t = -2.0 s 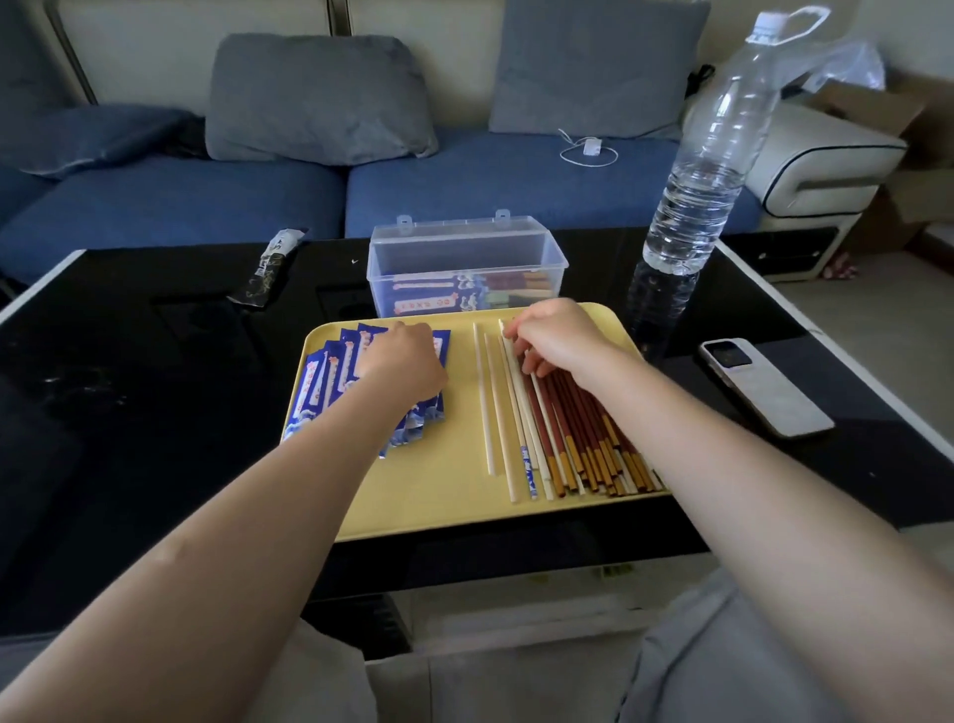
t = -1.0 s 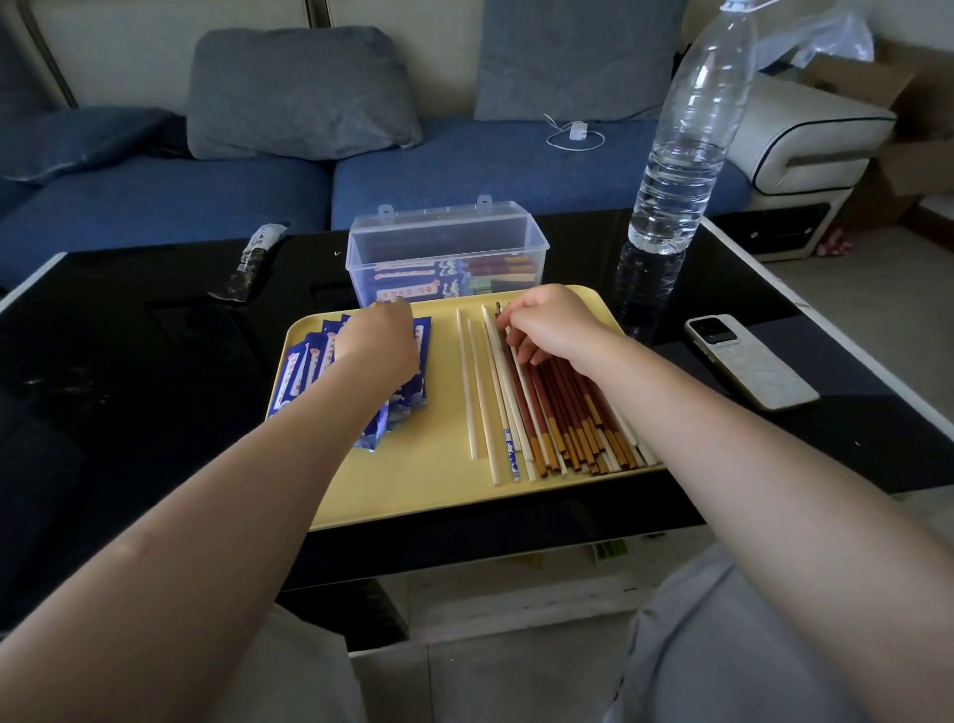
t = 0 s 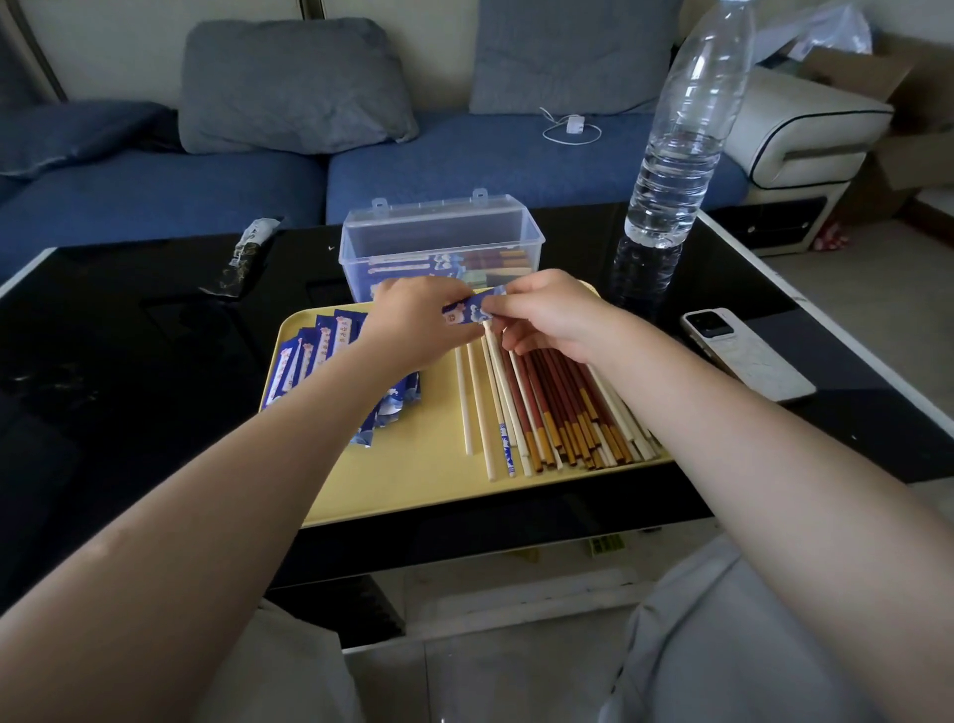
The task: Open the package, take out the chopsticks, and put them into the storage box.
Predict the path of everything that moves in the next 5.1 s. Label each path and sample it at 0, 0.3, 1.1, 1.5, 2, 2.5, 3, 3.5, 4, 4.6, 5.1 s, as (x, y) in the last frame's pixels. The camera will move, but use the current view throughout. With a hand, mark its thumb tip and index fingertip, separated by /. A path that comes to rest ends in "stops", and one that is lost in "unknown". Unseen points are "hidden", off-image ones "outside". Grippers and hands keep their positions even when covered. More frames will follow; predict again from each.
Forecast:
blue paper chopstick sleeve: (450, 313) (434, 320) (430, 318) (417, 367) (424, 360) (440, 370) (442, 386) (432, 387) (428, 387) (439, 382) (443, 386)
red chopstick with gold end: hidden (534, 355) (513, 318) (554, 225) (556, 237) (460, 321) (456, 334) (450, 336) (447, 339) (456, 328) (482, 328)
red chopstick with gold end: hidden hidden hidden hidden hidden hidden hidden hidden (503, 359) (550, 183) (572, 233)
left hand: (484, 319)/(472, 295) (459, 312)/(446, 313) (458, 319)/(444, 307) (465, 338)/(461, 326) (490, 332)/(475, 335) (474, 321)/(470, 330) (468, 338)/(462, 347) (461, 332)/(456, 346) (458, 334)/(454, 349) (458, 316)/(476, 335) (482, 307)/(499, 348)
right hand: (484, 300)/(484, 310) (524, 343)/(542, 364) (520, 275)/(502, 269) (556, 213)/(539, 234) (558, 225)/(537, 245) (499, 350)/(518, 363) (501, 368)/(511, 374) (502, 365)/(508, 366) (488, 351)/(508, 352) (533, 213)/(524, 232) (575, 218)/(558, 244)

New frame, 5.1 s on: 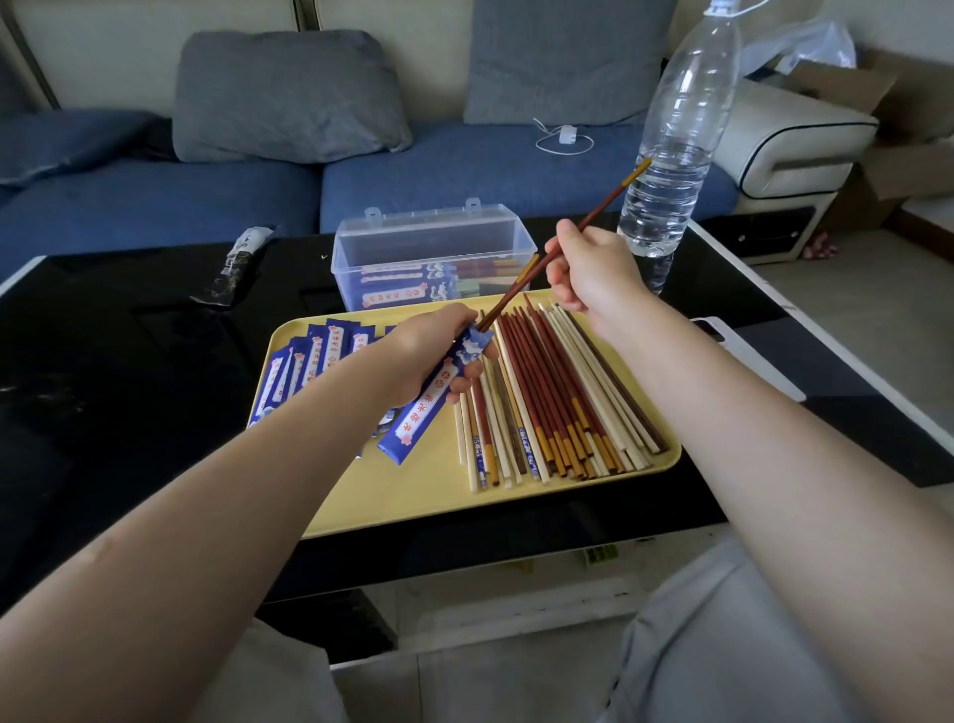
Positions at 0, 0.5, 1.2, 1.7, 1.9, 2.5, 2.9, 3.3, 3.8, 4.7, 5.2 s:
blue paper chopstick sleeve: (435, 395) (440, 392) (434, 382) (447, 234) (418, 247) (400, 260) (400, 260) (400, 260) hidden hidden hidden
red chopstick with gold end: (474, 337) (480, 339) (474, 329) (508, 233) (469, 236) hidden hidden hidden hidden hidden hidden
red chopstick with gold end: (563, 243) (529, 260) (470, 326) (508, 230) (469, 233) hidden hidden hidden hidden hidden hidden
blue paper chopstick sleeve: hidden hidden hidden hidden hidden hidden hidden (404, 329) (469, 292) (431, 399) (423, 394)
red chopstick with gold end: hidden hidden hidden hidden hidden hidden hidden hidden hidden (535, 338) (547, 201)
left hand: (474, 317)/(491, 357) (481, 317)/(495, 357) (472, 301)/(484, 337) (387, 309)/(371, 280) (395, 308)/(380, 281) (385, 333)/(380, 330) (396, 356)/(387, 334) (384, 294)/(393, 305) (495, 302)/(480, 273) (472, 376)/(463, 384) (483, 367)/(463, 369)
right hand: (566, 228)/(549, 254) (521, 238)/(518, 250) (538, 251)/(525, 251) (580, 220)/(571, 223) (525, 214)/(524, 216) (507, 224)/(496, 227) (502, 298)/(483, 300) (447, 321)/(435, 298) (504, 289)/(499, 297) (521, 336)/(543, 354) (522, 243)/(510, 248)

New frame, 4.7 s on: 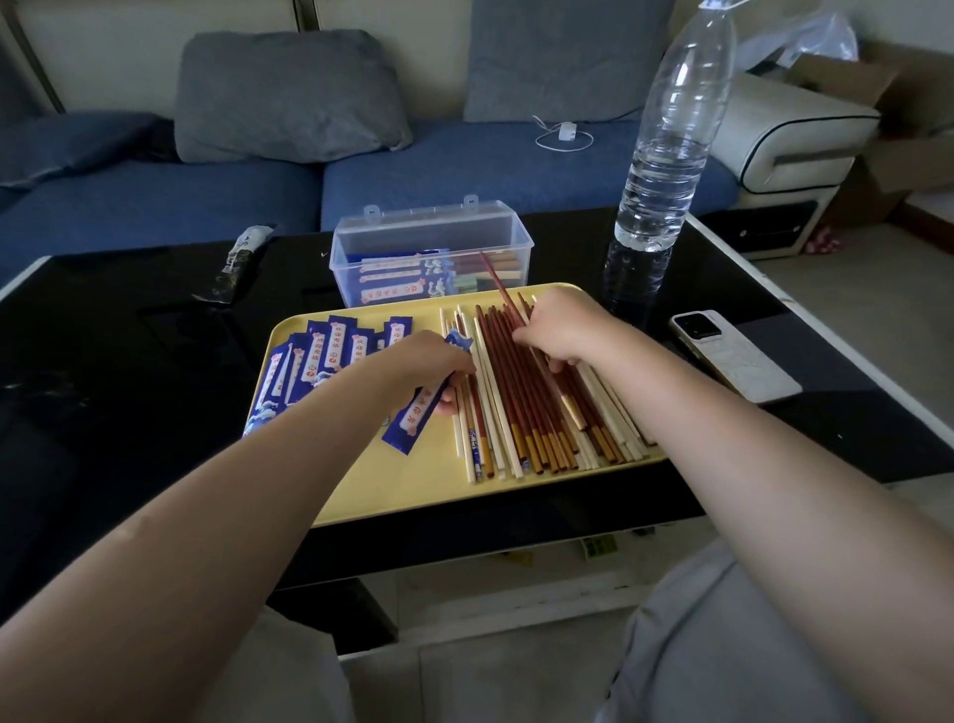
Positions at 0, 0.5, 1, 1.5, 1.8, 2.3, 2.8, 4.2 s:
blue paper chopstick sleeve: (428, 394) (420, 388) (430, 387) (448, 369) (447, 370) (453, 385) (454, 380) (457, 377)
red chopstick with gold end: (531, 332) (540, 195) (570, 236) (464, 292) (461, 301) (459, 325) (471, 316) (484, 313)
red chopstick with gold end: hidden hidden hidden hidden hidden (527, 363) (519, 221) (490, 313)
left hand: (469, 370)/(459, 378) (479, 361)/(460, 363) (498, 361)/(473, 363) (494, 323)/(480, 323) (485, 321)/(474, 324) (471, 330)/(469, 339) (477, 325)/(461, 335) (489, 325)/(480, 332)
right hand: (517, 331)/(539, 348) (515, 237)/(504, 242) (557, 231)/(537, 255) (512, 325)/(518, 341) (509, 370)/(539, 373) (512, 343)/(525, 357) (518, 256)/(511, 255) (494, 299)/(493, 310)

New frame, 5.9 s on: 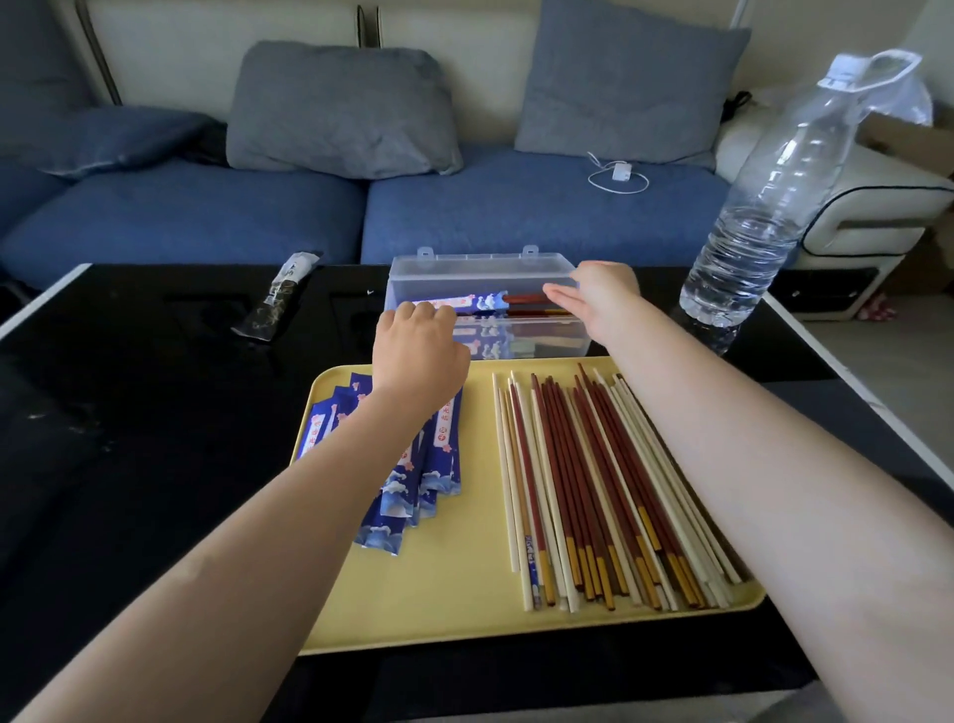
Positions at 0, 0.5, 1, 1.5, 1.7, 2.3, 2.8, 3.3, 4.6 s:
blue paper chopstick sleeve: hidden hidden hidden (513, 364) (512, 400) (475, 441) (465, 468) (472, 466) (504, 474)
red chopstick with gold end: hidden hidden hidden hidden hidden hidden (601, 442) (664, 332) (505, 396)
left hand: (453, 330)/(444, 314) (444, 421)/(433, 420) (447, 421)/(466, 366) (505, 380)/(511, 357) (546, 418)/(546, 371) (525, 436)/(488, 430) (521, 432)/(489, 448) (539, 437)/(516, 419) (524, 410)/(506, 416)
right hand: (576, 285)/(571, 272) (576, 350)/(557, 350) (577, 405)/(546, 408) (569, 395)/(559, 402) (575, 405)/(569, 416) (580, 459)/(591, 460) (584, 409)/(573, 389) (666, 325)/(641, 345) (560, 461)/(573, 463)

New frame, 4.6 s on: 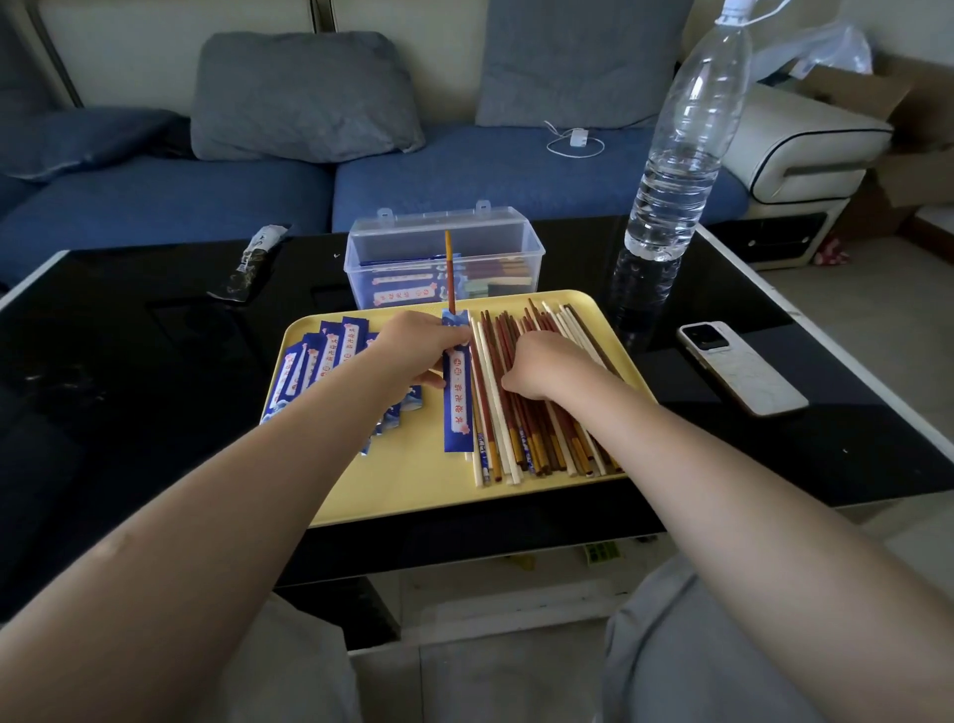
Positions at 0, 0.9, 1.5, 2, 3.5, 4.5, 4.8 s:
blue paper chopstick sleeve: (458, 386) (441, 392) (440, 391) (451, 385) (417, 257) stops
red chopstick with gold end: (453, 318) (465, 329) (484, 327) (487, 327) (471, 248) hidden hidden
red chopstick with gold end: hidden (562, 246) (578, 258) (507, 306) (471, 251) hidden hidden
left hand: (470, 326)/(456, 338) (475, 331)/(462, 341) (485, 346)/(475, 351) (493, 333)/(492, 342) (409, 327)/(396, 267) (383, 361)/(375, 334) (390, 341)/(391, 305)
right hand: (509, 374)/(520, 375) (550, 253)/(533, 277) (583, 245)/(564, 269) (516, 288)/(511, 307) (531, 227)/(530, 233) (523, 317)/(511, 324) (528, 315)/(517, 321)

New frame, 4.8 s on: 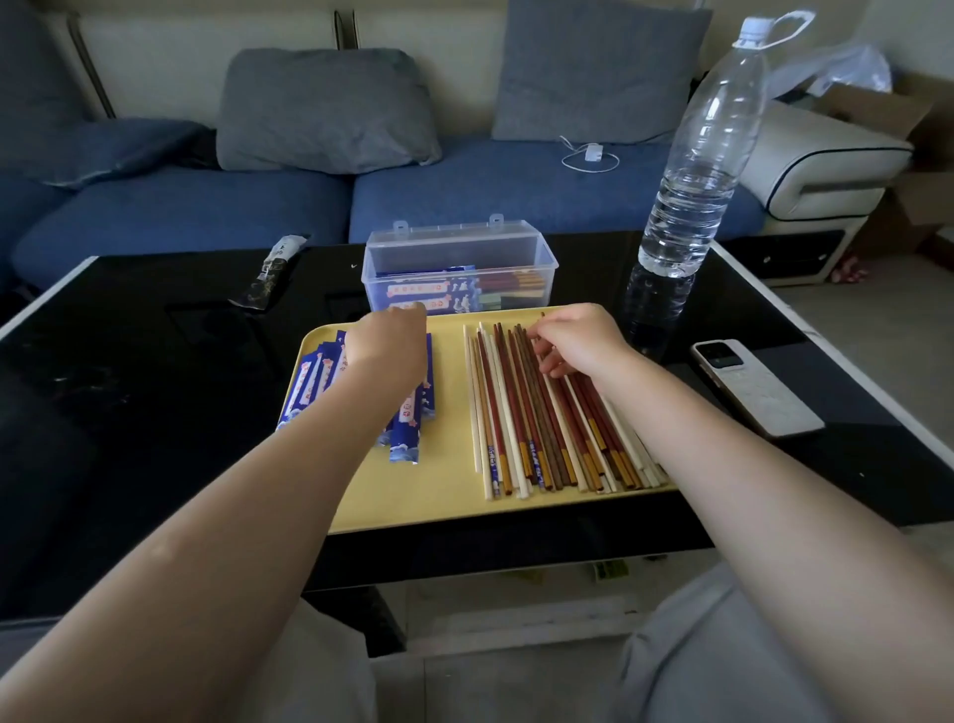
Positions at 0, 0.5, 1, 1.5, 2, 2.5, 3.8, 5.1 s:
blue paper chopstick sleeve: hidden (476, 320) (461, 338) (450, 398) (448, 384) (451, 404) (453, 407) (457, 388)
red chopstick with gold end: hidden hidden hidden hidden (533, 355) (579, 255) (464, 362) (506, 339)
left hand: (404, 352)/(406, 317) (451, 323)/(454, 289) (474, 326)/(475, 333) (475, 378)/(472, 387) (484, 355)/(476, 362) (511, 387)/(490, 386) (471, 361)/(457, 365) (491, 358)/(491, 363)
right hand: (541, 330)/(529, 335) (518, 326)/(512, 324) (540, 331)/(538, 350) (510, 383)/(519, 382) (529, 322)/(510, 309) (573, 246)/(555, 275) (480, 395)/(505, 395) (613, 259)/(586, 281)

